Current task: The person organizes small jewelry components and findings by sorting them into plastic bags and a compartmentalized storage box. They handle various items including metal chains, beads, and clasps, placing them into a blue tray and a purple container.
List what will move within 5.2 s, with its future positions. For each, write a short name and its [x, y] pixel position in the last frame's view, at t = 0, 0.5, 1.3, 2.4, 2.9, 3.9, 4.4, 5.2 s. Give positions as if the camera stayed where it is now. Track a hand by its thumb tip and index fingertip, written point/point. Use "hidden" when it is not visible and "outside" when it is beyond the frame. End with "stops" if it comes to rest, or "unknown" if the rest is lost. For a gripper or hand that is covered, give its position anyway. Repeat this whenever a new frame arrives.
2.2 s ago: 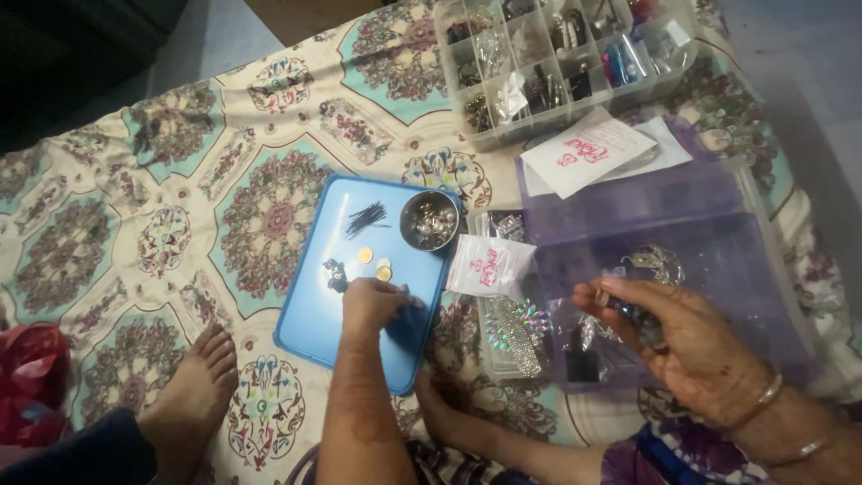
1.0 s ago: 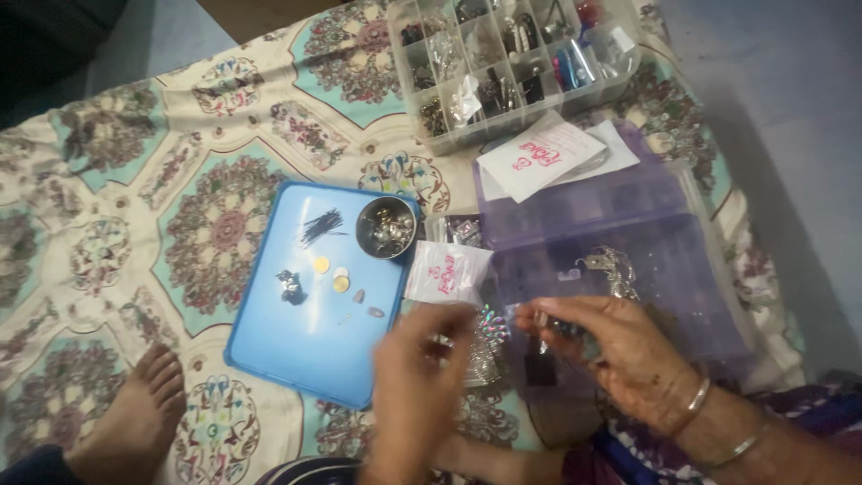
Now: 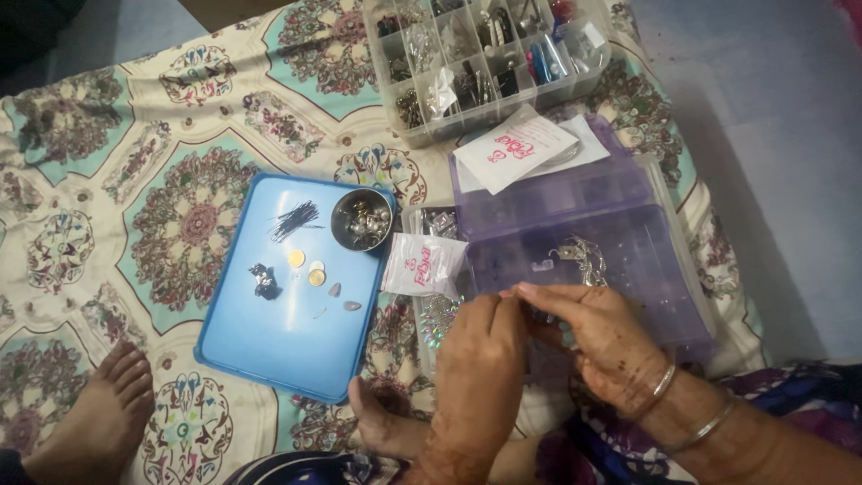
left hand: [509, 322]/[510, 297] [517, 314]/[506, 314] [497, 305]/[496, 309] [492, 307]/[497, 304] [506, 304]/[504, 278] [517, 309]/[509, 288] [508, 318]/[496, 303] [509, 308]/[496, 274]
right hand: [532, 292]/[515, 296] [528, 299]/[513, 298] [518, 316]/[501, 306] [519, 310]/[519, 295] [520, 308]/[523, 297] [524, 309]/[526, 299] [517, 320]/[519, 313] [521, 307]/[524, 301]

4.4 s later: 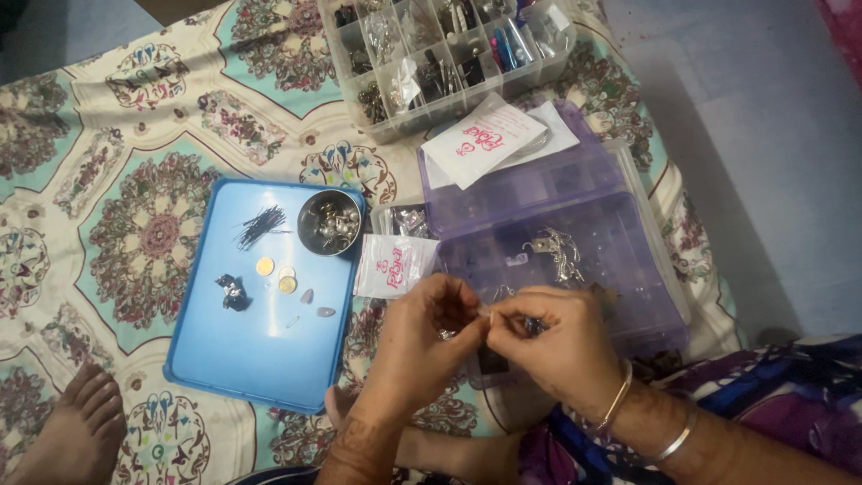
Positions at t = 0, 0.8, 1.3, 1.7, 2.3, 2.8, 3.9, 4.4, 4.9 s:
bunch of dark flower-shaped jewelry pieces: [533, 326] [536, 315] hidden hidden hidden hidden [545, 306] stops
pale teardrop bead: [485, 311] [486, 298] hidden hidden hidden hidden [488, 289] stops
left hand: [485, 321]/[472, 306] [484, 312]/[470, 277] [483, 306]/[476, 280] [476, 309]/[474, 290] [478, 311]/[472, 302] [475, 307]/[474, 299] [463, 303]/[477, 281] [477, 298]/[487, 287] [477, 298]/[487, 292]
right hand: [494, 323]/[496, 315] [498, 309]/[501, 302] [497, 316]/[497, 301] [502, 339]/[490, 305] [499, 352]/[494, 336] [491, 342]/[492, 317] [500, 294]/[499, 283] [502, 295]/[501, 290] [503, 301]/[501, 303]

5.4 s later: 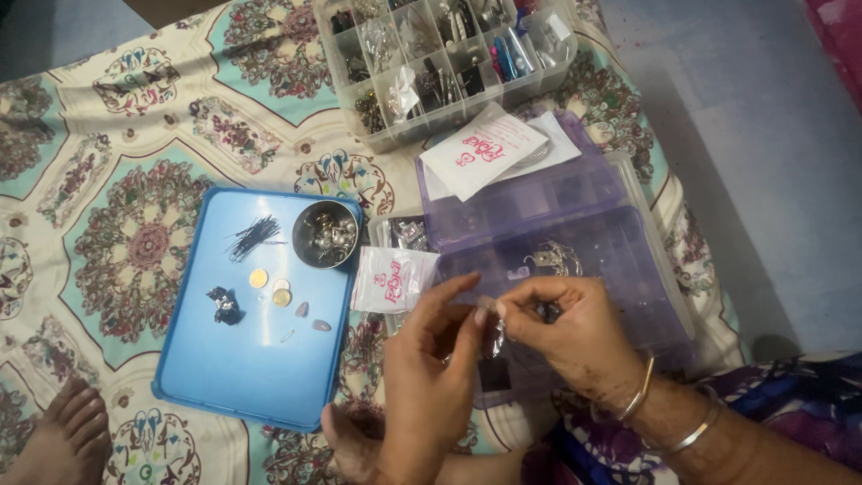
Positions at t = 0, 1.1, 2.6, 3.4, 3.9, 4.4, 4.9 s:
bunch of dark flower-shaped jewelry pieces: [547, 313] hidden hidden [550, 312] [541, 323] [447, 332] [369, 338]
left hand: [482, 317]/[477, 285] [478, 322]/[470, 325] [479, 319]/[469, 318] [484, 312]/[486, 304] [435, 312]/[438, 308] [182, 322]/[195, 316] [186, 296]/[199, 300]
right hand: [502, 314]/[494, 307] [495, 341]/[493, 321] [493, 333]/[496, 319] [504, 307]/[499, 300] [542, 265]/[494, 290] [337, 324]/[361, 355] [269, 386]/[277, 378]

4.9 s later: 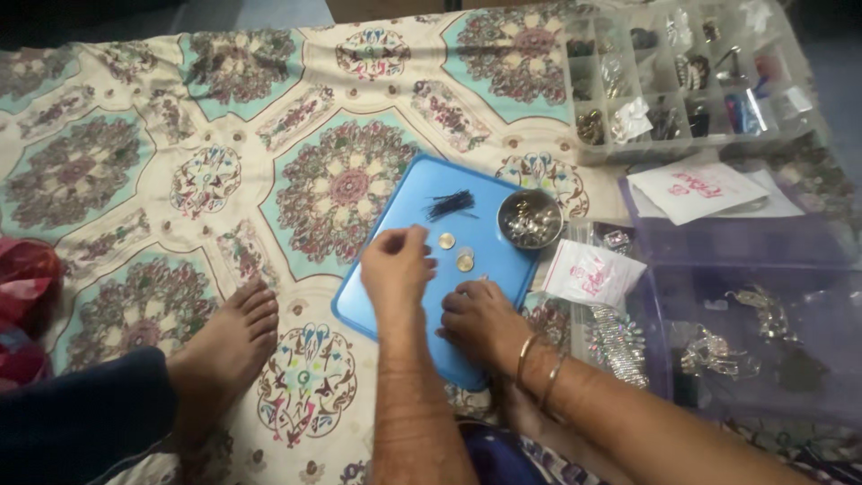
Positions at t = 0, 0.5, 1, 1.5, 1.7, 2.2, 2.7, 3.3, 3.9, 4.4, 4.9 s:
bunch of dark flower-shaped jewelry pieces: [552, 316] [479, 304] stops
pale teardrop bead: hidden hidden [516, 283] hidden hidden hidden hidden [751, 294] [757, 306] [763, 316] [761, 321]
thin black pin: hidden hidden hidden hidden hidden [468, 200] [779, 333] [775, 351] [760, 349] [769, 337] [767, 335]
left hand: [426, 228]/[426, 236] [487, 275]/[484, 273] [430, 218]/[427, 216] [422, 215]/[421, 221] [420, 204]/[423, 209] [472, 203]/[459, 208] [773, 362]/[766, 336] [779, 376]/[769, 373] [758, 367]/[753, 343] [783, 359]/[774, 353] [791, 358]/[789, 355]
right hand: [445, 332]/[451, 327] [510, 276]/[488, 274] [532, 295]/[516, 287] [543, 297]/[526, 290] [542, 301]/[526, 294] [596, 300]/[579, 292] [831, 318]/[789, 302] [789, 316]/[759, 297] [780, 319]/[751, 295] [784, 312]/[758, 289] [783, 314]/[760, 292]

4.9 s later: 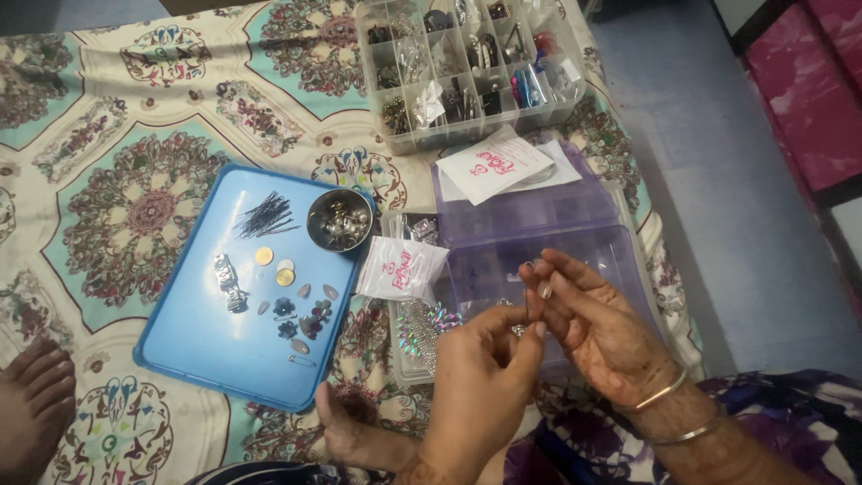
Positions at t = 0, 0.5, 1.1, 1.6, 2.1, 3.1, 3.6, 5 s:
pale teardrop bead: [544, 290] [540, 294] [539, 294] [538, 300] [535, 306] [533, 305] [515, 301] [513, 302]
left hand: [542, 329]/[548, 324] [546, 333]/[539, 324] [531, 323]/[525, 327] [525, 323]/[523, 326] [519, 316]/[518, 319] [522, 311]/[521, 315] [510, 308]/[507, 316] [513, 312]/[512, 319]
right hand: [559, 280]/[542, 262] [554, 290]/[541, 266] [552, 290]/[539, 270] [556, 284]/[530, 288] [548, 291]/[528, 301] [543, 284]/[517, 302] [535, 310]/[524, 289] [532, 318]/[519, 294]

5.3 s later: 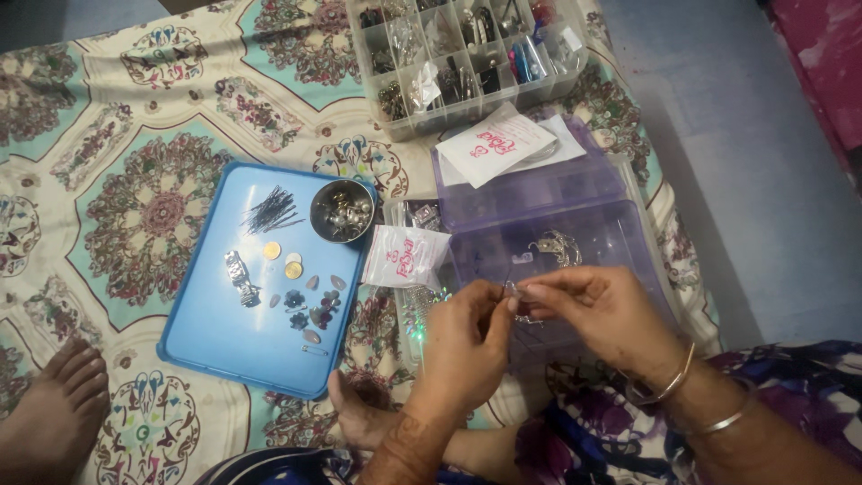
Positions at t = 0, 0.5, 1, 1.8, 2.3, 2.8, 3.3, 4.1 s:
pale teardrop bead: [513, 290] [528, 295] [543, 307] [542, 299] hidden hidden hidden hidden
thin black pin: [510, 294] [516, 298] [514, 291] [510, 282] [516, 289] [518, 287] [525, 287] [399, 287]
left hand: [513, 300]/[513, 305] [516, 307]/[512, 311] [486, 286]/[491, 282] [508, 285]/[510, 287] [512, 286]/[517, 293] [513, 285]/[515, 288] [522, 292]/[520, 287] [420, 295]/[412, 289]
right hand: [536, 294]/[520, 284] [546, 280]/[528, 294] [542, 277]/[525, 295] [551, 272]/[530, 282] [534, 291]/[523, 286] [541, 284]/[530, 284] [545, 285]/[534, 285] [551, 280]/[527, 274]

